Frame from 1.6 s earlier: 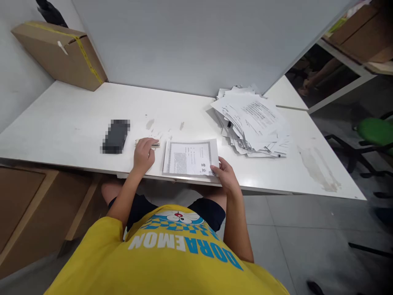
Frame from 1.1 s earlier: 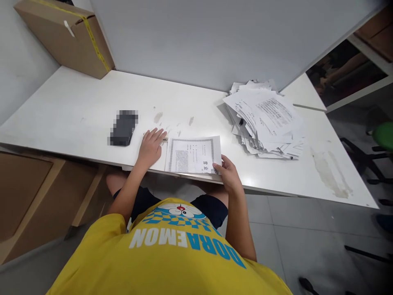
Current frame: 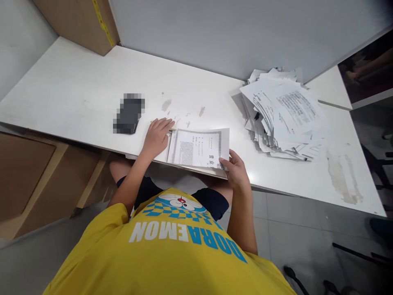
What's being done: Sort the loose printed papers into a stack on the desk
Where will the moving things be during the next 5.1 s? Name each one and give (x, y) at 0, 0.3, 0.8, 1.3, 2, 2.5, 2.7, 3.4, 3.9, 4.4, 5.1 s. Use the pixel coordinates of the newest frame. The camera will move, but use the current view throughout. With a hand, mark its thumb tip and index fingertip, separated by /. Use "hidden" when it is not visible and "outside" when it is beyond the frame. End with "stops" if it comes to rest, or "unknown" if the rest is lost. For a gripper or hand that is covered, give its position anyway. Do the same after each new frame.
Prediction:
bordered certificate papers: (199, 150) (198, 150) (199, 150) (196, 101) (162, 85) stops
papers with heading and short text list: (290, 110) (290, 110) (290, 110) (290, 110) (290, 110) (292, 105) (289, 102) (281, 106) (273, 108) (203, 149) (208, 148)
left hand: (164, 132)/(176, 123) (166, 134)/(176, 122) (166, 135)/(176, 123) (165, 135)/(173, 124) (161, 130)/(170, 120) (163, 128)/(170, 118) (164, 128)/(171, 118) (165, 126)/(170, 118) (165, 126)/(170, 117) (182, 150)/(194, 144) (188, 156)/(190, 151)
right hand: (219, 158)/(219, 149) (218, 159)/(219, 150) (220, 157)/(220, 149) (213, 110)/(214, 103) (221, 70)/(236, 54) (279, 119)/(282, 121) (299, 119)/(287, 124) (267, 128)/(267, 130) (255, 129)/(249, 132) (202, 171)/(200, 170) (232, 175)/(232, 162)

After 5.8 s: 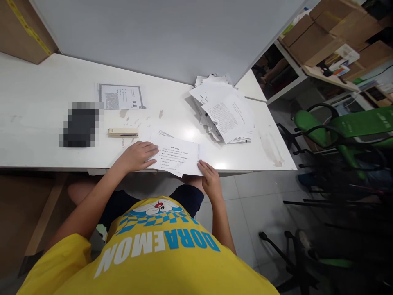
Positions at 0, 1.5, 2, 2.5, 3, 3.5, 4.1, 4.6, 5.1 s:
papers with heading and short text list: (174, 154) (175, 155) (183, 164) (183, 164) (183, 160) (186, 159) (192, 154) (179, 144) (170, 146)
left hand: (155, 160)/(160, 152) (151, 157)/(154, 148) (157, 179)/(163, 165) (158, 180)/(165, 166) (163, 177)/(165, 160) (160, 173)/(163, 161) (160, 168)/(160, 150) (148, 145)/(147, 137) (127, 140)/(128, 129)
right hand: (207, 175)/(196, 163) (212, 156)/(208, 151) (206, 170)/(203, 181) (200, 186)/(203, 200) (198, 176)/(193, 177) (200, 174)/(198, 171) (203, 171)/(199, 175) (193, 151)/(192, 148) (190, 157)/(189, 149)

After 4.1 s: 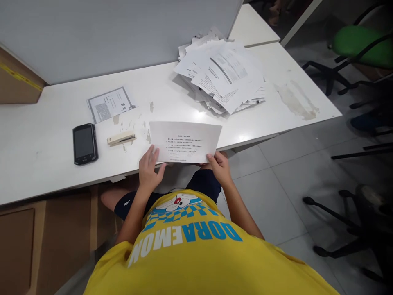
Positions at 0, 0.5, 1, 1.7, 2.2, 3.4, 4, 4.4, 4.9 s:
papers with heading and short text list: (184, 143) (170, 135) (164, 140) (157, 146) (161, 142) (110, 112) (111, 111) (111, 109) (109, 102)
left hand: (164, 163)/(157, 147) (146, 145)/(142, 137) (123, 146)/(122, 136) (123, 151)/(130, 138) (126, 153)/(130, 136) (127, 155)/(129, 139) (127, 155)/(130, 139) (127, 154)/(129, 139) (124, 150)/(127, 137)
right hand: (207, 155)/(205, 159) (192, 137)/(191, 134) (190, 144)/(189, 135) (182, 147)/(182, 140) (187, 141)/(188, 136) (134, 114)/(134, 108) (133, 115)/(136, 113) (133, 114)/(134, 108) (162, 116)/(163, 117)

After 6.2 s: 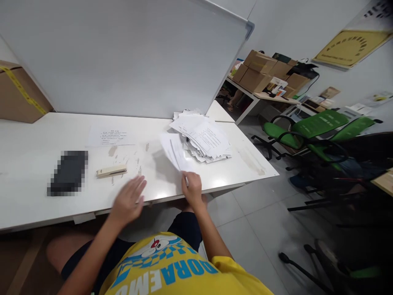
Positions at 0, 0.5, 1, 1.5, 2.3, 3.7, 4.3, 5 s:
cream stapler: (111, 171) (111, 171) (111, 171) (111, 171) (111, 171) (119, 173) (113, 182) (110, 185)
printed form papers with dark stripe: (174, 152) (157, 173) (163, 185) (162, 190) (153, 183) (157, 180) (160, 184) (160, 187)
left hand: (142, 196)/(144, 178) (151, 192)/(147, 184) (151, 193)/(146, 185) (148, 199)/(147, 198) (117, 204)/(113, 197) (122, 177)/(122, 167) (129, 176)/(121, 184) (126, 181)/(117, 188)
right hand: (184, 176)/(179, 172) (170, 199)/(161, 195) (188, 202)/(179, 202) (187, 207)/(180, 208) (172, 186)/(169, 178) (171, 181)/(166, 173) (172, 183)/(166, 174) (171, 184)/(165, 176)

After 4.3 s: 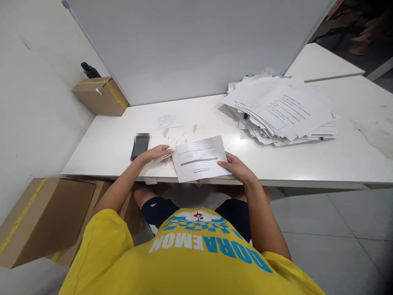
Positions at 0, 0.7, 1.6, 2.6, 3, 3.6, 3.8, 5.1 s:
cream stapler: (164, 155) (162, 157) (162, 158) (157, 157) (156, 157) (156, 155) (157, 153) (169, 152)
printed form papers with dark stripe: (200, 159) (199, 162) (198, 162) (165, 115) (165, 115) (164, 119) (166, 117) (167, 115)
papers with spaced text lines: (290, 109) (290, 109) (290, 109) (290, 109) (290, 109) (290, 109) (290, 109) (281, 101)
left hand: (175, 151)/(170, 157) (174, 155)/(167, 160) (174, 157)/(172, 160) (160, 147)/(167, 152) (160, 146)/(167, 151) (160, 146)/(166, 151) (161, 145)/(167, 149) (175, 157)/(178, 144)
right hand: (217, 161)/(211, 152) (215, 162)/(210, 154) (215, 162)/(210, 155) (176, 116)/(173, 111) (178, 116)/(177, 113) (178, 122)/(183, 112) (180, 118)/(184, 106) (265, 117)/(279, 105)

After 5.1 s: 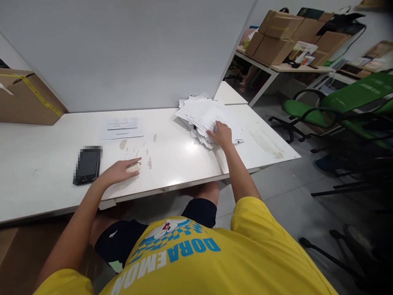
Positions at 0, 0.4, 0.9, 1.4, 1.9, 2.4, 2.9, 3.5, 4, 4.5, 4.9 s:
cream stapler: (130, 168) (134, 169) (133, 173) (133, 173) (133, 173) (133, 173) (133, 173) (133, 175) stops
papers with spaced text lines: (216, 120) (215, 118) (179, 171) (185, 180) (185, 181) (181, 178) (171, 177) (170, 174) (171, 175) (170, 173) (172, 151)
left hand: (139, 172)/(140, 159) (142, 171)/(144, 161) (171, 185)/(180, 181) (173, 193)/(178, 201) (174, 193)/(177, 197) (166, 192)/(170, 199) (146, 198)/(152, 205) (143, 185)/(140, 171) (143, 181)/(142, 171) (144, 182)/(143, 171) (141, 184)/(141, 172)
right hand: (208, 131)/(215, 122) (214, 132)/(211, 126) (189, 188)/(180, 182) (212, 180)/(212, 178) (211, 180)/(213, 189) (202, 183)/(202, 177) (192, 175)/(192, 168) (192, 173)/(192, 166) (192, 174)/(192, 168) (191, 172)/(189, 166) (194, 156)/(194, 150)

